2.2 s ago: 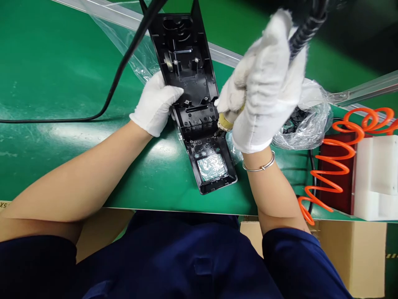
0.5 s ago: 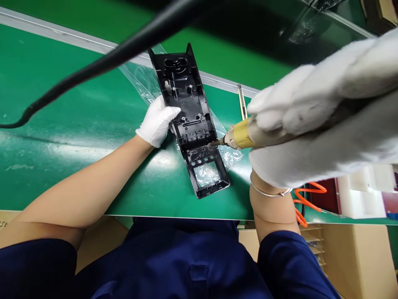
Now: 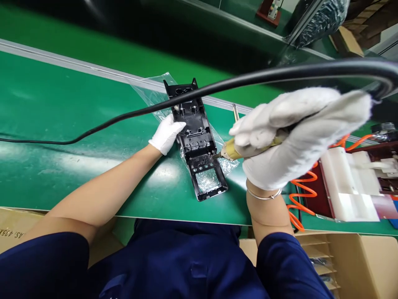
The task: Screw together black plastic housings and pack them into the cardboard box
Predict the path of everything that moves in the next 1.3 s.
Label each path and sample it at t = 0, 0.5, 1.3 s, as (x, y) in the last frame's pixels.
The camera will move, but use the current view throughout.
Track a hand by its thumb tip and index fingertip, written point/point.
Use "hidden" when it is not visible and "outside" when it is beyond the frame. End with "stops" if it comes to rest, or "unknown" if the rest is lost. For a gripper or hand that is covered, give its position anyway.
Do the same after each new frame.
yellow corded soldering iron: (239, 147) (238, 154) (213, 142)
right hand: (326, 89)/(254, 111) (329, 108)/(254, 130) (223, 101)/(213, 108)

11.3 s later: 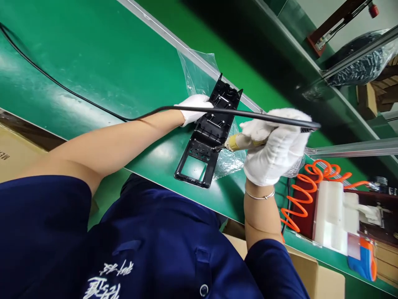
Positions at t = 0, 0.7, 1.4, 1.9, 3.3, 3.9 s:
yellow corded soldering iron: (244, 141) (238, 139) (233, 139) stops
right hand: (289, 120)/(269, 124) (271, 117)/(241, 109) (262, 117)/(247, 118) (259, 111)/(250, 114) (260, 111)/(248, 107) (259, 109)/(249, 108)

